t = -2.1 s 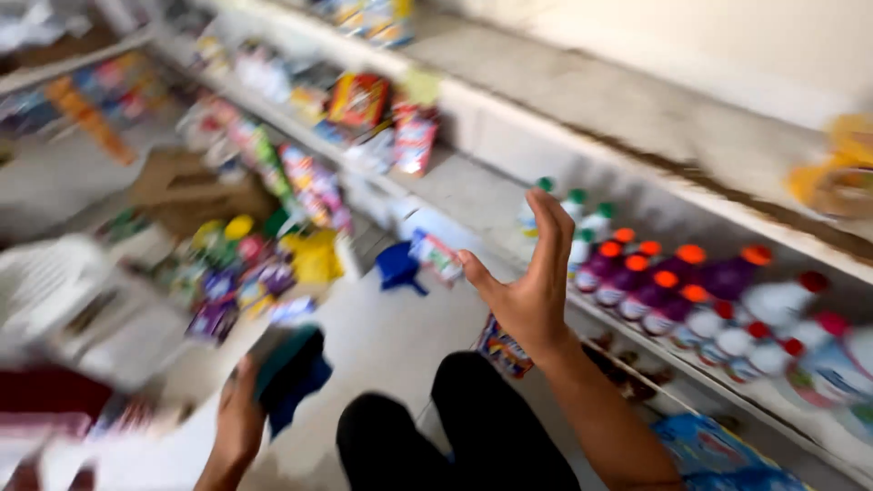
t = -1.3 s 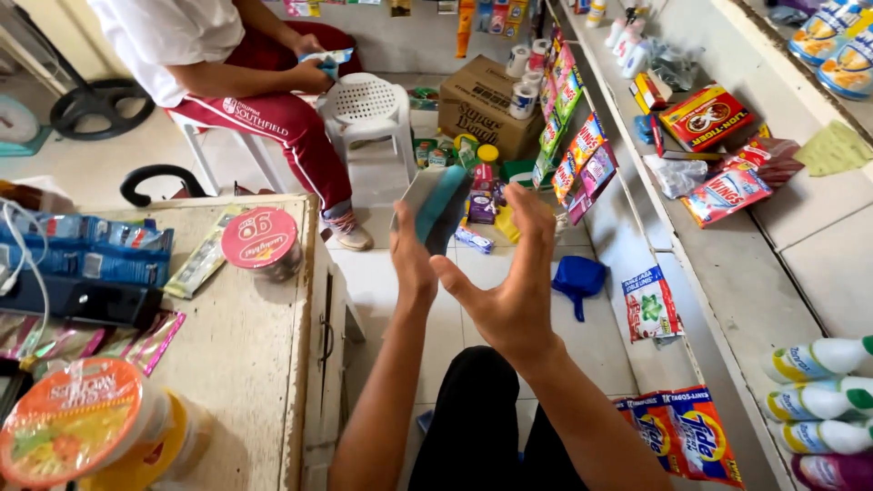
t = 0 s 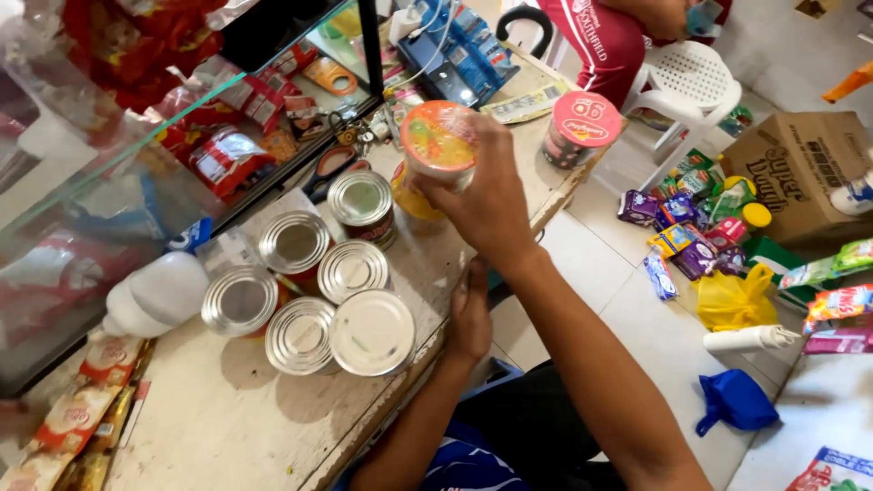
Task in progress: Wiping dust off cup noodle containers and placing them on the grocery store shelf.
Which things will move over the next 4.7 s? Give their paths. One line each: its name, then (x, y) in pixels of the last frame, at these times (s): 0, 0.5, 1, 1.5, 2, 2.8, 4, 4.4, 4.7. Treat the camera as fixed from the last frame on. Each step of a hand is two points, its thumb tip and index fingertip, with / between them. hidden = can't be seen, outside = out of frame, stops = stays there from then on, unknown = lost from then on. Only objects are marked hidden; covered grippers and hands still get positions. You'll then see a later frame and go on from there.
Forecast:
yellow Lucky Me noodle cup: (413, 198) (413, 198) (413, 198) (413, 198) (472, 194) outside (779, 447) (771, 436) (781, 445)
orange-lidded noodle cup: (441, 145) (508, 136) (513, 156) (530, 169) stops
teal and grey cleaning cloth: (497, 268) (491, 290) (488, 288) (499, 299) (511, 302) outside (746, 386) (737, 374) (746, 386)
left hand: (474, 254)/(498, 242) (448, 265)/(485, 270) (446, 263)/(481, 267) (466, 257)/(493, 273) (480, 276)/(509, 279) outside (784, 371)/(770, 410) (772, 362)/(749, 405) (771, 371)/(736, 405)
right hand: (412, 189)/(467, 114) (481, 163)/(531, 122) (484, 181)/(533, 146) (441, 238)/(450, 154) (462, 241)/(483, 158) (811, 455)/outside (761, 460)/(804, 465) (721, 430)/(815, 462) (737, 440)/(812, 469)

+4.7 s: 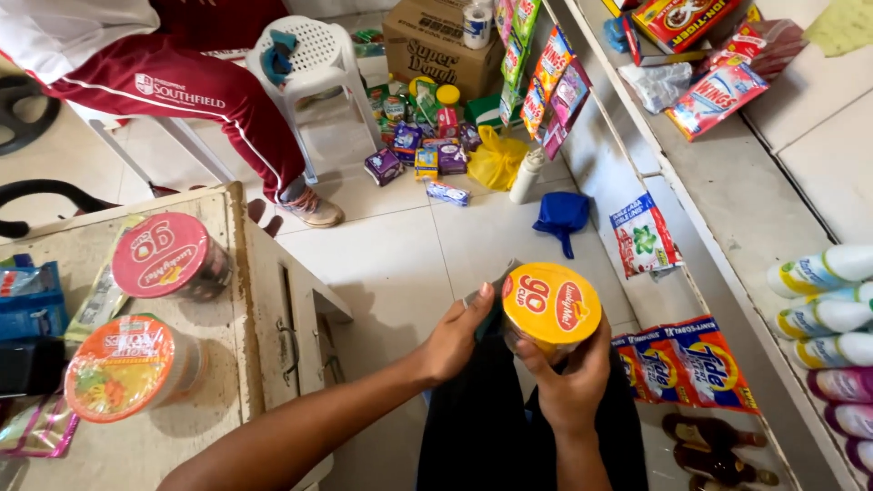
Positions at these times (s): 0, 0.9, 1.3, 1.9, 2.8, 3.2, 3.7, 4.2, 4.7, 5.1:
yellow Lucky Me noodle cup: (548, 312) (567, 337) (578, 339) (583, 353) (592, 329) (594, 326) (582, 326) (577, 330) (572, 332) (578, 337)
teal and grey cleaning cloth: (490, 308) (506, 314) (514, 322) (519, 325) (526, 312) (533, 308) (523, 307) (516, 311) (510, 310) (518, 314)
left hand: (483, 288)/(504, 319) (511, 299)/(544, 331) (519, 306)/(551, 328) (526, 311)/(562, 335) (517, 307)/(545, 312) (525, 307)/(556, 292) (520, 304)/(544, 288) (526, 307)/(547, 290) (522, 305)/(547, 294) (519, 303)/(551, 306)
right hand: (525, 349)/(576, 304) (547, 382)/(598, 321) (567, 386)/(605, 329) (569, 395)/(612, 335) (563, 368)/(622, 321) (565, 367)/(622, 319) (554, 365)/(617, 317) (559, 374)/(603, 319) (556, 382)/(600, 318) (564, 386)/(607, 325)

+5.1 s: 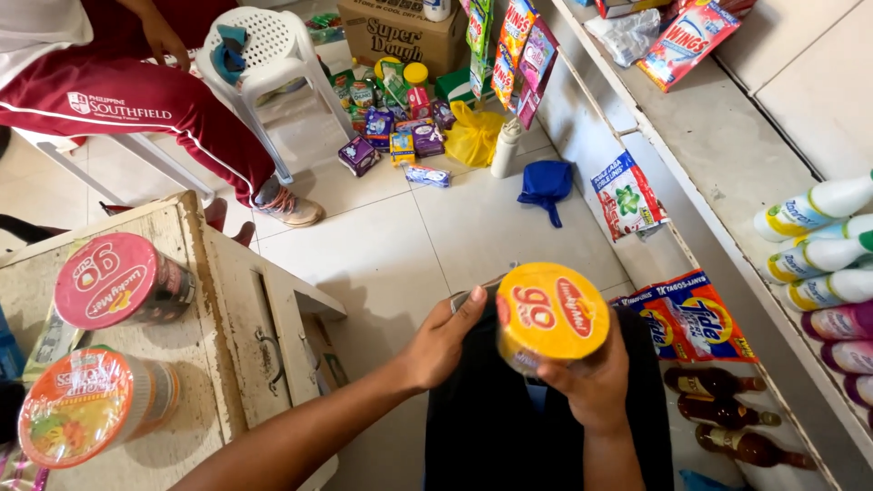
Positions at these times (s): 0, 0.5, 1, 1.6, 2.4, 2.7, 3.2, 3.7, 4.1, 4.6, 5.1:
yellow Lucky Me noodle cup: (550, 318) (553, 313) (567, 309) (554, 326) (555, 307) (539, 310) (546, 311) (542, 314) (539, 324) (535, 324) (530, 323)
teal and grey cleaning cloth: (483, 303) (488, 297) (496, 301) (489, 296) (488, 303) (478, 306) (484, 297) (481, 299) (473, 314) (471, 317) (467, 307)
left hand: (481, 291)/(517, 290) (479, 291)/(510, 312) (477, 291)/(500, 323) (477, 291)/(494, 332) (473, 289)/(488, 327) (466, 285)/(488, 323) (472, 288)/(494, 308) (476, 286)/(492, 327) stops
right hand: (539, 370)/(579, 302) (538, 364)/(587, 299) (547, 357)/(594, 299) (537, 378)/(587, 306) (531, 355)/(585, 297) (520, 359)/(570, 299) (525, 360)/(577, 300) (521, 363)/(570, 301) (525, 378)/(569, 304) (524, 377)/(564, 304) (518, 376)/(562, 300)

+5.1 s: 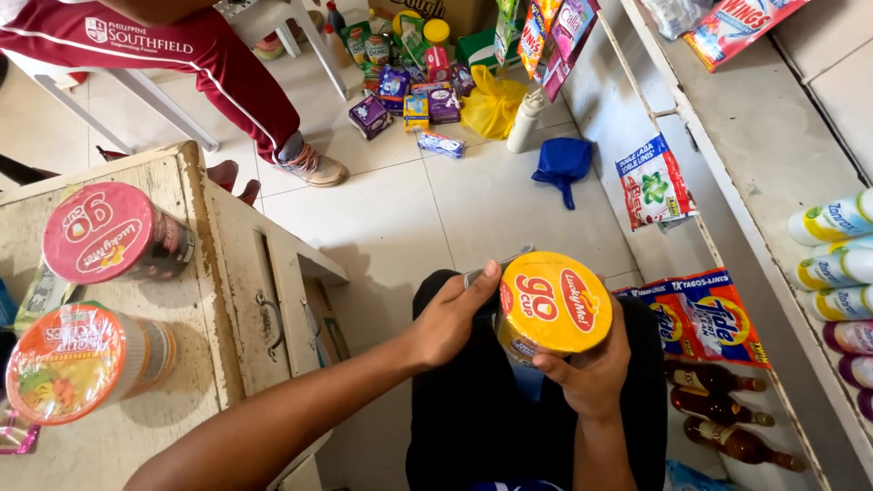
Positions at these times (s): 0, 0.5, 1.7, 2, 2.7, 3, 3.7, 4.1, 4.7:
yellow Lucky Me noodle cup: (551, 308) (538, 300) (540, 285) (544, 287) (547, 294) (557, 283) (555, 284) (557, 276) (540, 302)
teal and grey cleaning cloth: (488, 286) (472, 284) (464, 270) (468, 290) (473, 284) (485, 278) (474, 280) stops
left hand: (492, 267)/(518, 306) (480, 259)/(500, 305) (477, 257)/(511, 275) (484, 257)/(503, 304) (482, 266)/(507, 300) (489, 277)/(519, 262) (478, 271)/(512, 250) (477, 282)/(505, 240) (476, 279)/(501, 243)
right hand: (535, 362)/(586, 286) (519, 350)/(575, 279) (509, 331)/(579, 263) (513, 334)/(579, 267) (522, 343)/(580, 277) (534, 326)/(587, 277) (522, 326)/(584, 278) (518, 324)/(585, 276) (523, 346)/(573, 281)

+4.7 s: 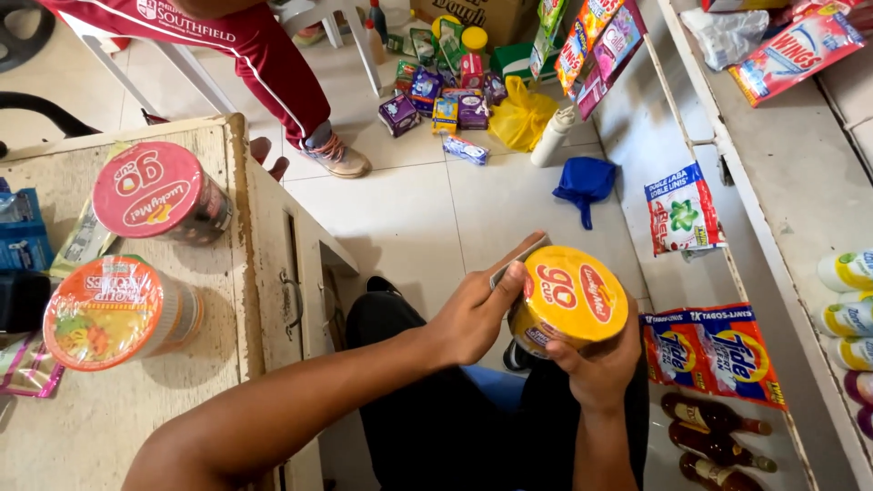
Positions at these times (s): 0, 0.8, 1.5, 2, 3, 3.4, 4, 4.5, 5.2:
yellow Lucky Me noodle cup: (569, 300) (585, 284) (576, 287) (569, 288) (566, 299) (568, 294) (574, 287) (579, 289) (583, 283)
right hand: (550, 341)/(603, 283) (559, 323)/(611, 278) (555, 327)/(606, 285) (528, 329)/(599, 281) (531, 344)/(596, 283) (536, 341)/(596, 283) (535, 333)/(605, 281) (539, 331)/(606, 285) (542, 324)/(613, 278)

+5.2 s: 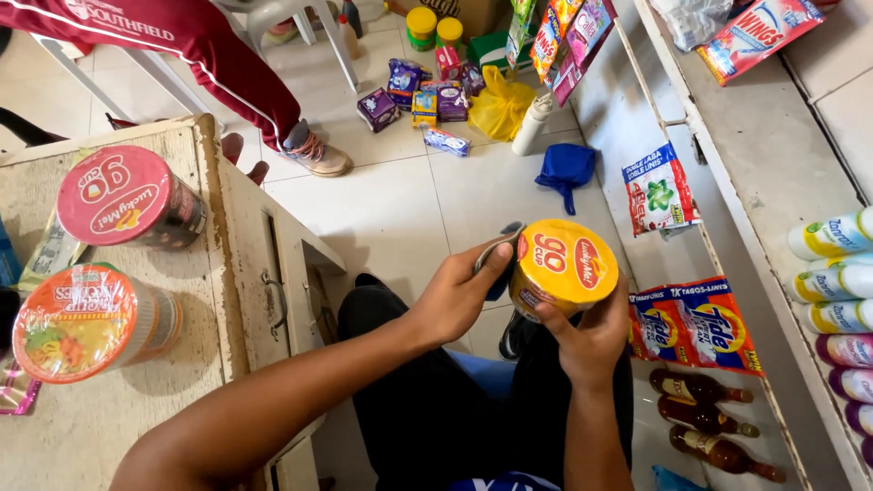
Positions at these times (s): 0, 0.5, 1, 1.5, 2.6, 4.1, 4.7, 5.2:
yellow Lucky Me noodle cup: (563, 269) (573, 271) (571, 274) (570, 273) (565, 275) (578, 282) (566, 289) (566, 274)
teal and grey cleaning cloth: (501, 259) (510, 262) (512, 265) (510, 266) (504, 269) (514, 282) (506, 297) (503, 274)
left hand: (509, 252)/(525, 237) (505, 278)/(529, 238) (494, 281)/(532, 241) (494, 278)/(536, 241) (489, 281)/(532, 243) (499, 291)/(544, 248) (503, 286)/(547, 256) (492, 280)/(532, 238)
right hand: (525, 312)/(592, 263) (540, 310)/(598, 265) (540, 310)/(594, 266) (542, 310)/(593, 266) (534, 315)/(585, 267) (518, 314)/(615, 278) (521, 337)/(588, 286) (524, 318)/(600, 265)

